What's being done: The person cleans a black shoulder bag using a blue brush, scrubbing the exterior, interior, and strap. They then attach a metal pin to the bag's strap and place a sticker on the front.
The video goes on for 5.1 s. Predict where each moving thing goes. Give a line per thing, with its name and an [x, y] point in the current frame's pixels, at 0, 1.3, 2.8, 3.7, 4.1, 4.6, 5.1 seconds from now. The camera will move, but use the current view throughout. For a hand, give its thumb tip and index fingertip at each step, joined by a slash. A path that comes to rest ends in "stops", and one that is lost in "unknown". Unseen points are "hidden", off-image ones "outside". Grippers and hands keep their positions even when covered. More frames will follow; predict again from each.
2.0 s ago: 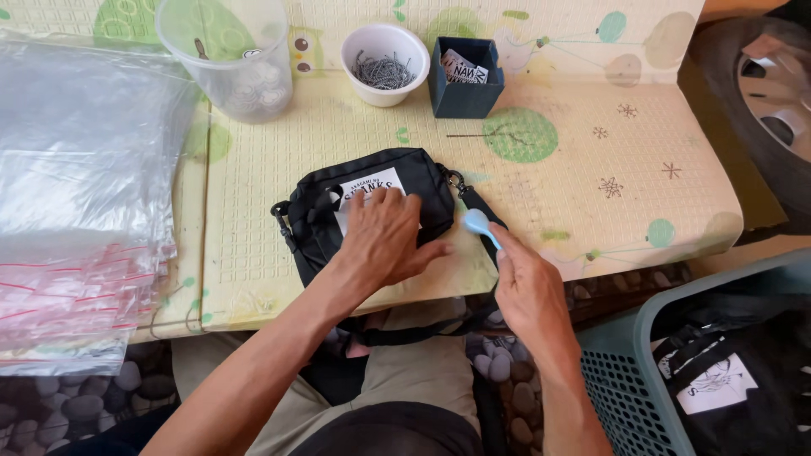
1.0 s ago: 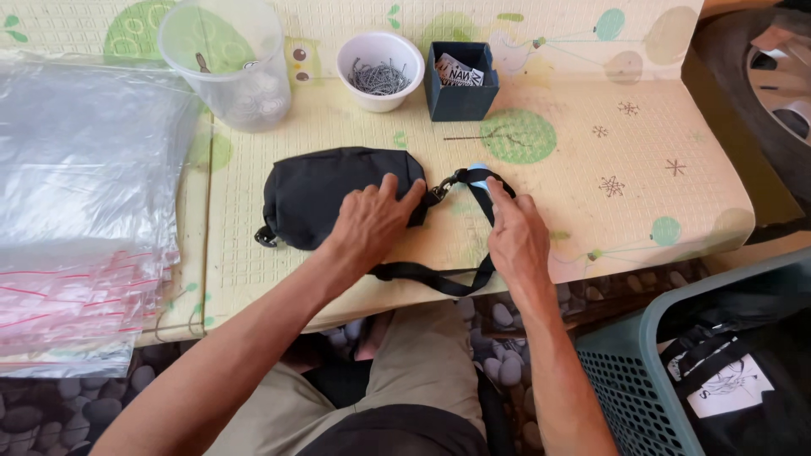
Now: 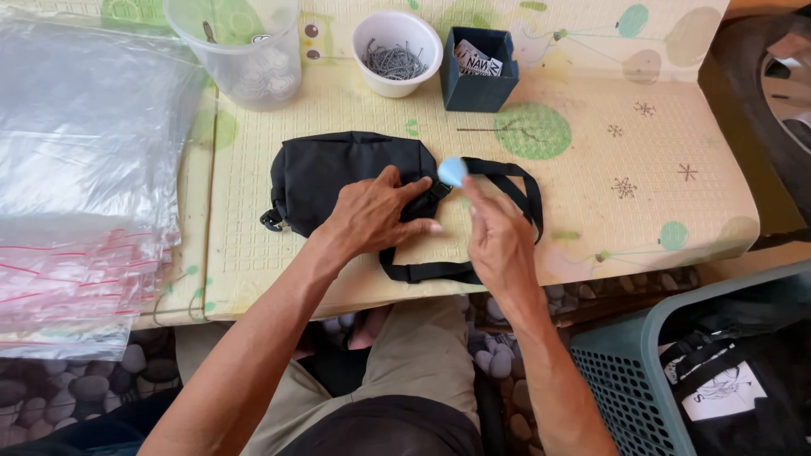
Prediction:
small blue brush: [465, 186] [488, 208] [477, 217] [464, 203] [492, 202] [517, 232] [474, 223]
left hand: [440, 228]/[426, 181] [441, 200]/[451, 197] [442, 212]/[437, 184] [439, 218]/[433, 197] [441, 218]/[435, 196] [441, 212]/[441, 188] [443, 209]/[448, 183]
right hand: [477, 210]/[463, 180] [500, 231]/[490, 202] [495, 244]/[474, 212] [483, 220]/[458, 199] [512, 227]/[490, 198] [532, 257]/[512, 231] [491, 250]/[472, 222]

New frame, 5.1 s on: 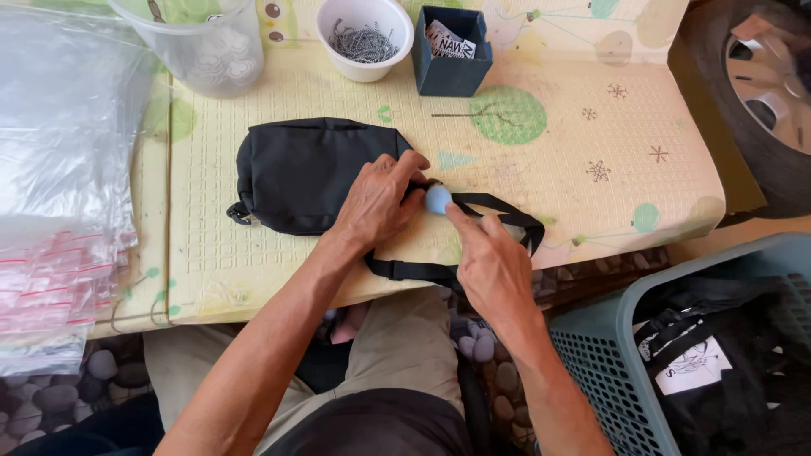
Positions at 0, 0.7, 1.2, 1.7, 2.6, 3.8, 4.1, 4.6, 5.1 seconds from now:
black shoulder bag: [324, 175] [325, 170] [325, 169] [324, 172] [314, 177] [315, 181] [304, 182] [302, 199] [323, 195]
small blue brush: [451, 212] [493, 184] [465, 191] [459, 195] [332, 144] [245, 227] [277, 248] [301, 240] [314, 216]
left hand: [420, 197]/[424, 171] [432, 173]/[420, 185] [436, 155]/[426, 176] [409, 164]/[399, 134] [231, 217]/[207, 191] [229, 232]/[242, 214] [215, 236]/[235, 211] [249, 224]/[253, 236] [266, 168]/[275, 211]
right hand: [469, 238]/[450, 210] [505, 213]/[492, 181] [477, 223]/[462, 191] [471, 221]/[462, 191] [340, 170]/[330, 132] [268, 237]/[240, 218] [297, 268]/[272, 241] [312, 251]/[295, 231] [325, 245]/[318, 216]

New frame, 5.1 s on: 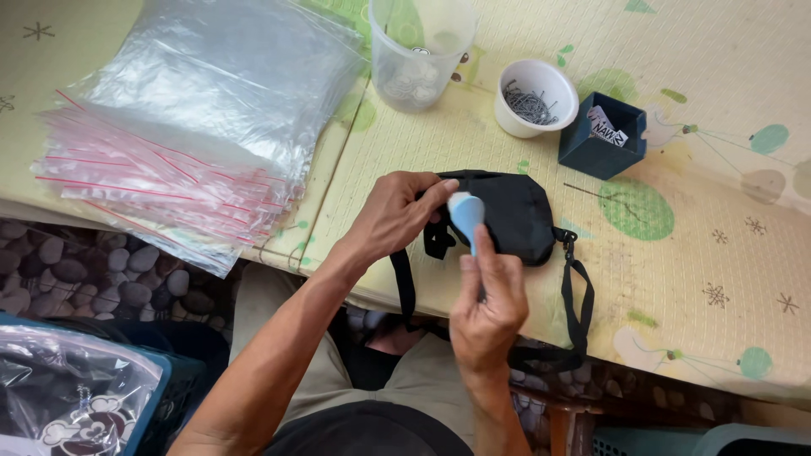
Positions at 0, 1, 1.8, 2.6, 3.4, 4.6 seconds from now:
small blue brush: [474, 232] [478, 243] [435, 235] [432, 235] [428, 235] [436, 246]
left hand: [454, 181]/[440, 216] [453, 264]/[441, 241] [405, 251]/[382, 222] [397, 254]/[370, 202] [394, 256]/[362, 202] [382, 246]/[379, 222]
right hand: [468, 260]/[483, 234] [484, 267]/[488, 237] [449, 251]/[437, 227] [440, 253]/[429, 232] [435, 245]/[426, 229] [438, 267]/[443, 240]

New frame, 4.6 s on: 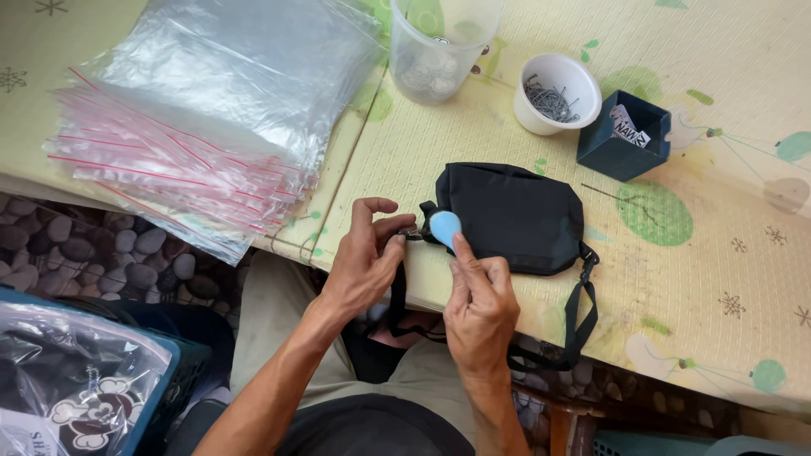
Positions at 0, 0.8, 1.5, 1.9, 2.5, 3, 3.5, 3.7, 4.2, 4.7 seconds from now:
small blue brush: [454, 242] [441, 254] [435, 252] [452, 272] [486, 257] [436, 264] [449, 301] [573, 284] [644, 252] [635, 257]
left hand: [398, 239]/[396, 214] [402, 221]/[398, 218] [395, 231]/[398, 218] [389, 226]/[398, 223] [389, 231]/[397, 222] [412, 269]/[403, 209] [394, 266]/[399, 211] [429, 267]/[419, 217] [490, 219]/[468, 221] [494, 188]/[471, 199]
right hand: [454, 263]/[461, 237] [444, 279]/[446, 249] [442, 270]/[431, 249] [457, 288]/[454, 257] [487, 279]/[493, 251] [437, 287]/[438, 254] [452, 316]/[441, 290] [573, 310]/[581, 274] [639, 268]/[648, 262] [627, 263]/[642, 264]

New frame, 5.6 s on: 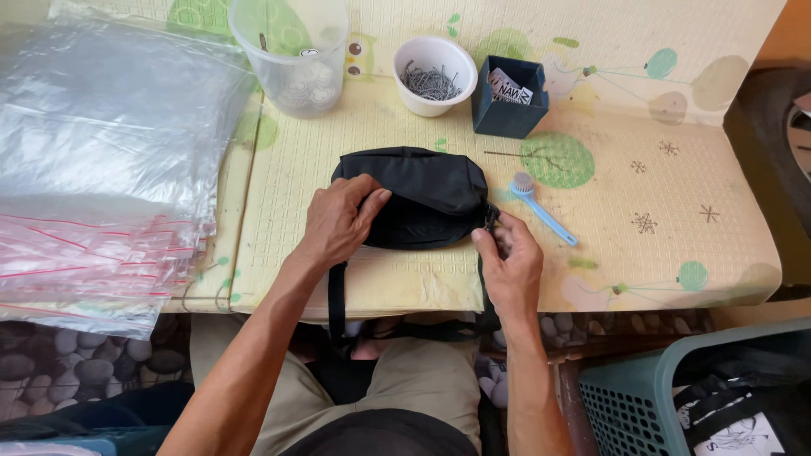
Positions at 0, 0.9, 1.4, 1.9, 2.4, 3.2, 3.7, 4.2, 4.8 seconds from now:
left hand: [388, 191]/[378, 201] [407, 295]/[398, 284] [350, 228]/[356, 234] [386, 250]/[376, 222] [402, 216]/[387, 227] [413, 205]/[384, 210] [409, 205]/[405, 214] [408, 208]/[407, 214] [409, 213]/[408, 218]
right hand: [483, 233]/[497, 214] [342, 211]/[324, 188] [352, 255]/[342, 228] [472, 289]/[479, 273] [481, 271]/[487, 260] [304, 371]/[323, 302] [448, 272]/[468, 255] [441, 209]/[443, 214] [452, 219]/[449, 212]

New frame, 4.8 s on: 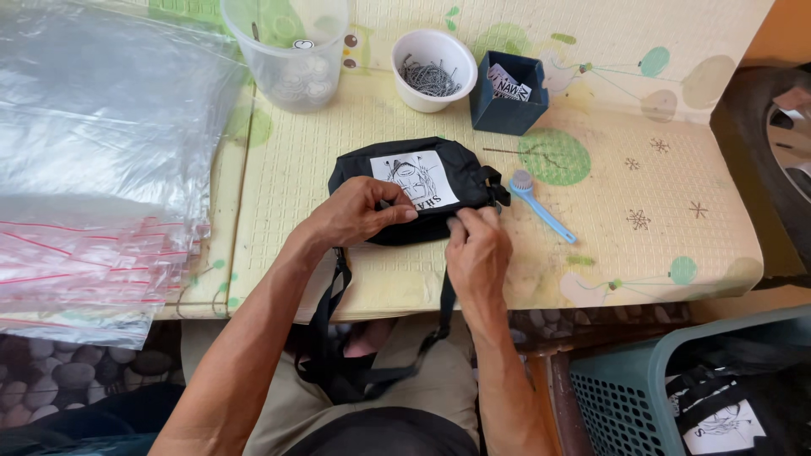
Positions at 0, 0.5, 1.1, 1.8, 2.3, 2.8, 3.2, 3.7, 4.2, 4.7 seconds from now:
left hand: [412, 216]/[411, 221] [412, 220]/[410, 222] [410, 223]/[407, 226] [411, 221]/[407, 224] [418, 222]/[409, 228] [414, 220]/[405, 227] [409, 219]/[402, 226] [409, 191]/[405, 203] [383, 148]/[402, 178] [393, 158]/[412, 186]
right hand: [453, 221]/[450, 214] [472, 206]/[504, 187] [476, 211]/[489, 208] [475, 214]/[487, 205] [461, 183]/[496, 158] [460, 246]/[479, 236] [451, 226]/[472, 216] [355, 241]/[358, 236] [343, 233]/[355, 227] [363, 234]/[371, 236]

